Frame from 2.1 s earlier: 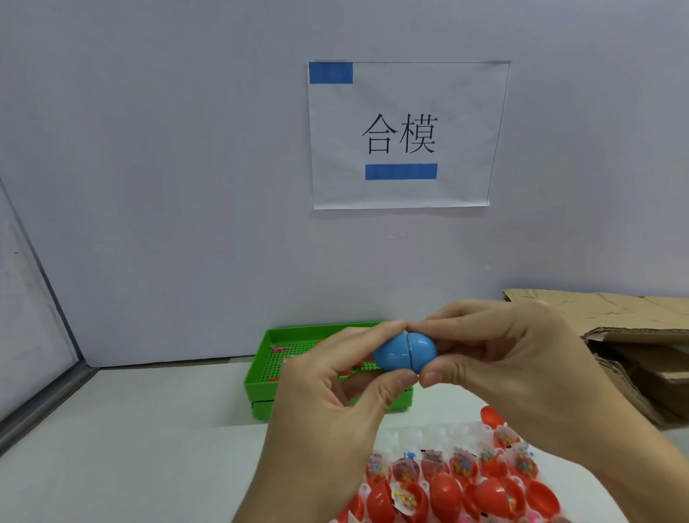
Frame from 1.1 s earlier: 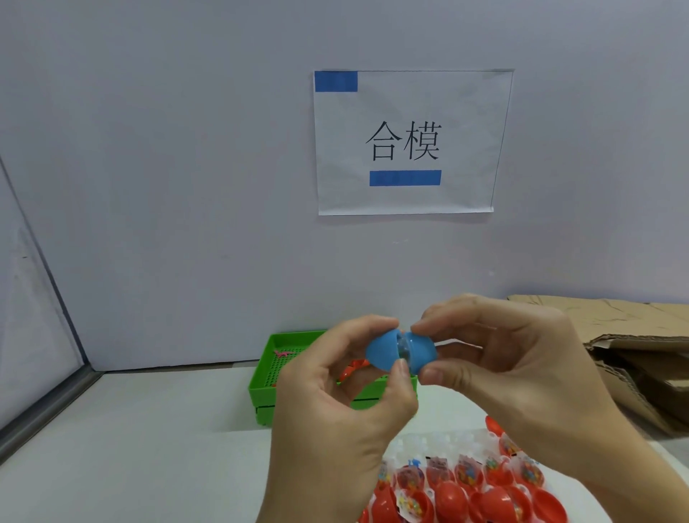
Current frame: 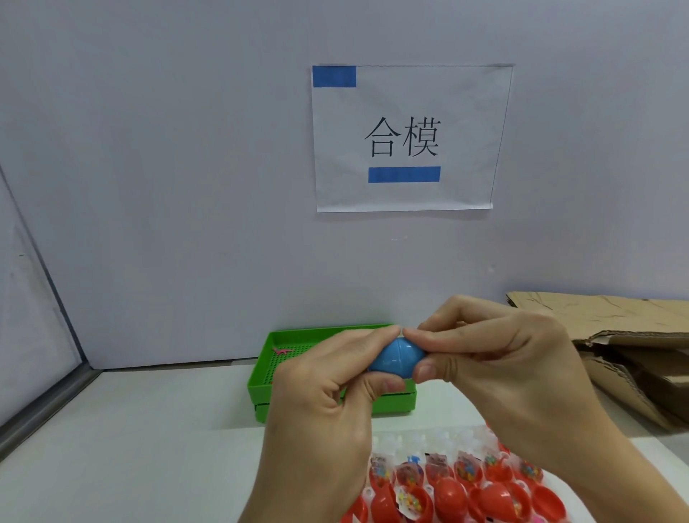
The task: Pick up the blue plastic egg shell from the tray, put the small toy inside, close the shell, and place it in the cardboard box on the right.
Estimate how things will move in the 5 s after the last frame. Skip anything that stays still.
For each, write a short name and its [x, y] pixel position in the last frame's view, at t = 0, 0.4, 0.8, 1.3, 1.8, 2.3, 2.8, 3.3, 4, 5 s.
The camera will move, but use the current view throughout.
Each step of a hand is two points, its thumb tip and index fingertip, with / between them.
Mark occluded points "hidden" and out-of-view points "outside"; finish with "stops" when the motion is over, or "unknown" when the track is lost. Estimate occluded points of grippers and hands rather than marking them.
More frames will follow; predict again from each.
blue plastic egg shell: [397, 358] [393, 350] [385, 343] [387, 355] [371, 354] [370, 341] [385, 328] [391, 342] [392, 341] [389, 358]
left hand: [392, 367]/[412, 317] [388, 351]/[411, 313] [419, 375]/[406, 314] [390, 370]/[409, 334] [399, 359]/[401, 345] [374, 350]/[378, 325] [386, 357]/[382, 317] [391, 347]/[384, 341] [410, 369]/[374, 291] [413, 363]/[410, 313]
right hand: [411, 378]/[398, 344] [402, 357]/[389, 319] [414, 359]/[396, 319] [403, 366]/[396, 345] [394, 367]/[385, 341] [390, 345]/[365, 317] [391, 359]/[385, 303] [379, 377]/[375, 312] [389, 371]/[380, 325] [404, 341]/[366, 346]

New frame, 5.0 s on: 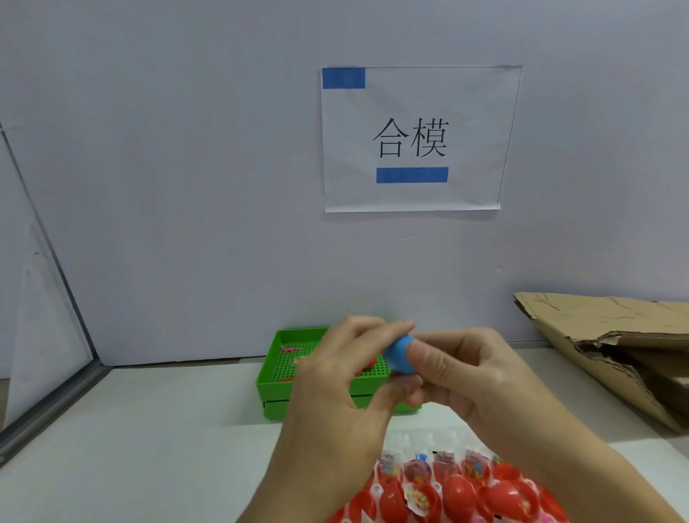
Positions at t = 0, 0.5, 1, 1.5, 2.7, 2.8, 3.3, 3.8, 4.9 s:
blue plastic egg shell: [401, 355] [396, 345] [395, 345] [400, 349] [389, 333] [392, 335] [413, 314] [389, 330] [383, 353]
left hand: [424, 359]/[421, 310] [442, 365]/[397, 313] [421, 356]/[399, 312] [429, 355]/[422, 318] [373, 326]/[408, 336] [375, 326]/[411, 337] [404, 346]/[385, 305] [401, 346]/[398, 309] [373, 366]/[396, 334]
right hand: [417, 336]/[377, 343] [386, 350]/[368, 341] [392, 348]/[366, 351] [393, 351]/[371, 351] [389, 368]/[388, 303] [389, 362]/[389, 303] [436, 317]/[395, 315] [418, 331]/[372, 331] [397, 362]/[394, 351]

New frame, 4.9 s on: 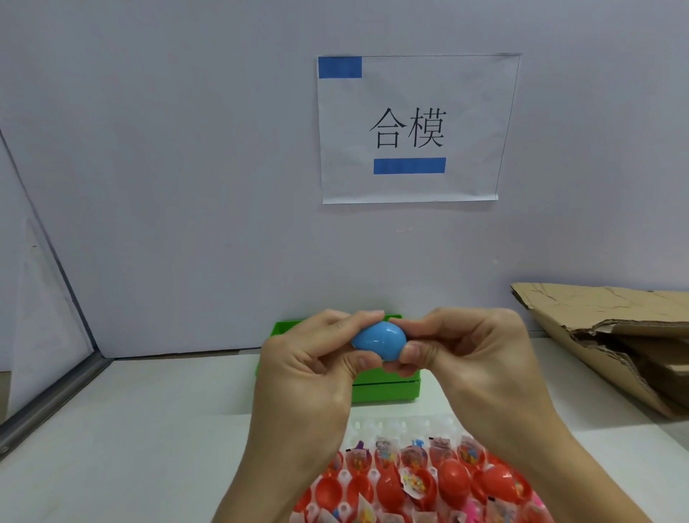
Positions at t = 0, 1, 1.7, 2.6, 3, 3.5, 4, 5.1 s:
blue plastic egg shell: [379, 340] [378, 339] [382, 341] [379, 325] [392, 332] [394, 341] [394, 342] [381, 339]
left hand: [369, 353]/[391, 321] [380, 363]/[390, 317] [381, 358]/[404, 332] [386, 340]/[387, 309] [384, 348]/[396, 309] [417, 367]/[398, 314] [420, 365]/[399, 312] [395, 376]/[382, 332]
right hand: [393, 349]/[389, 337] [403, 342]/[389, 333] [411, 340]/[388, 327] [374, 354]/[392, 275] [396, 336]/[365, 311] [386, 352]/[367, 333] [387, 353]/[367, 337] [364, 358]/[376, 323]

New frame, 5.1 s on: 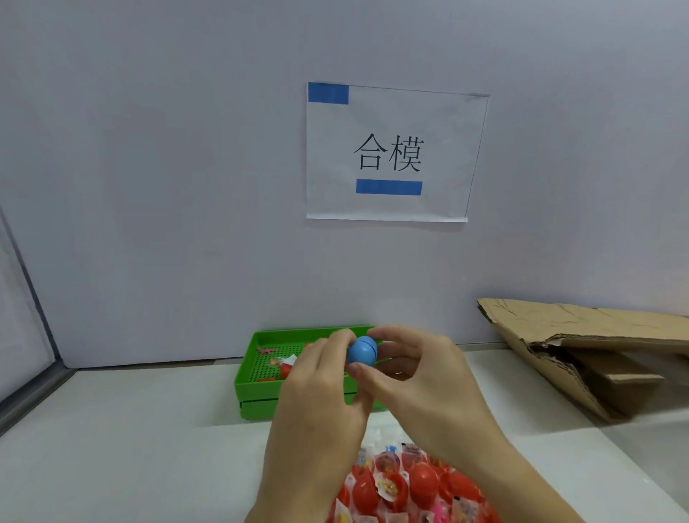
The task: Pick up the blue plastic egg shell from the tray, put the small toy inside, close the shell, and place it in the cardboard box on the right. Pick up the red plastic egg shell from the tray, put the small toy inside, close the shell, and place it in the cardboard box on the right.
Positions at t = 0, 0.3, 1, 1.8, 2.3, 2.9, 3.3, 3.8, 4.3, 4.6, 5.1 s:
blue plastic egg shell: [362, 352] [366, 354] [543, 308] hidden hidden hidden hidden hidden hidden hidden hidden
red plastic egg shell with toy: hidden [475, 424] [475, 424] [475, 424] [475, 424] [472, 424] [474, 414] [423, 391] [385, 367] [382, 355] [390, 358]
left hand: [373, 386]/[363, 344] [365, 408]/[355, 353] [368, 378]/[338, 320] [337, 379]/[345, 370] [356, 394]/[361, 384] [361, 398]/[365, 387] [364, 398]/[369, 391] [432, 428]/[410, 369] [396, 382]/[376, 371] [385, 369]/[372, 355] [388, 379]/[377, 346]
right hand: [346, 369]/[358, 336] [351, 368]/[351, 364] [539, 318]/[539, 303] [420, 379]/[397, 388] [450, 413]/[450, 396] [461, 400]/[452, 407] [473, 391]/[458, 398] [424, 368]/[410, 381] [397, 345]/[383, 353] [398, 351]/[387, 345] [403, 369]/[400, 344]

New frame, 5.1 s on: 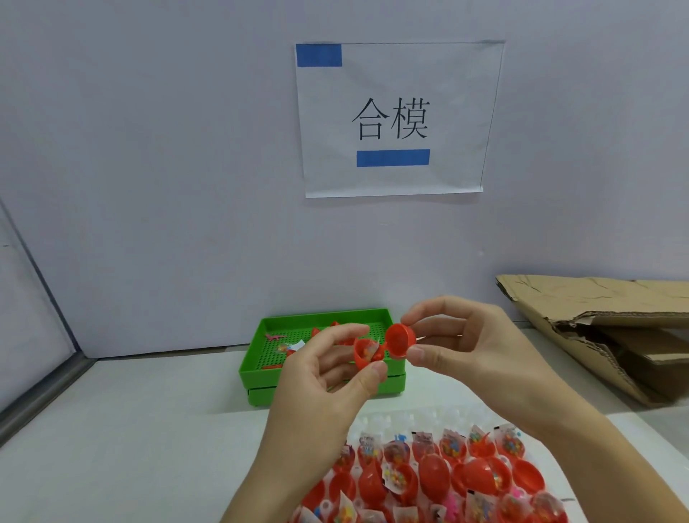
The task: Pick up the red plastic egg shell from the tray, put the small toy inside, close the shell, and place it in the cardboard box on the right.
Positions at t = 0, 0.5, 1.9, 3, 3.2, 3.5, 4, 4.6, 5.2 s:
red plastic egg shell with toy: [384, 346] [384, 356] [381, 363] [389, 358] [387, 347] [394, 344] [385, 356] [382, 345] [378, 342]
left hand: [389, 367]/[377, 332] [400, 370]/[387, 340] [402, 360]/[409, 354] [396, 361]/[401, 354] [391, 353]/[390, 339] [396, 361]/[397, 349] [400, 363]/[411, 353] [403, 363]/[391, 322] [393, 361]/[392, 317]
right hand: [405, 357]/[402, 329] [391, 358]/[380, 333] [378, 343]/[377, 342] [389, 336]/[377, 336] [422, 319]/[407, 295] [420, 342]/[406, 310] [391, 360]/[383, 334] [396, 353]/[390, 329] [394, 347]/[388, 328]

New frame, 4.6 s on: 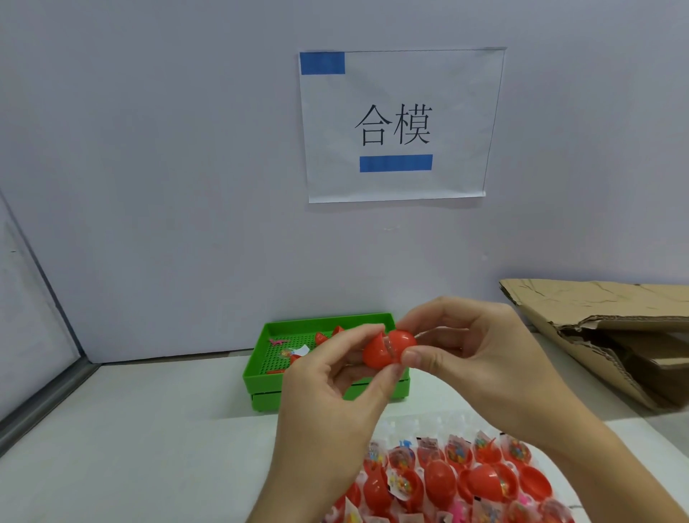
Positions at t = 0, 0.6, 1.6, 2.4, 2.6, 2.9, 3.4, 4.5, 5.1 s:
red plastic egg shell with toy: [389, 349] [385, 346] [378, 352] [368, 343] [371, 346] [372, 355] [362, 347] [384, 342] [378, 355]
left hand: [408, 368]/[396, 327] [399, 366]/[398, 321] [389, 373]/[390, 324] [393, 350]/[386, 319] [391, 358]/[382, 316] [360, 364]/[385, 329] [377, 354]/[381, 329] [411, 383]/[391, 308] [369, 367]/[390, 328]
right hand: [401, 358]/[396, 333] [399, 351]/[393, 332] [389, 362]/[389, 346] [389, 347]/[376, 317] [387, 345]/[384, 326] [385, 348]/[374, 340] [371, 350]/[367, 330] [385, 355]/[363, 308] [367, 365]/[349, 329]

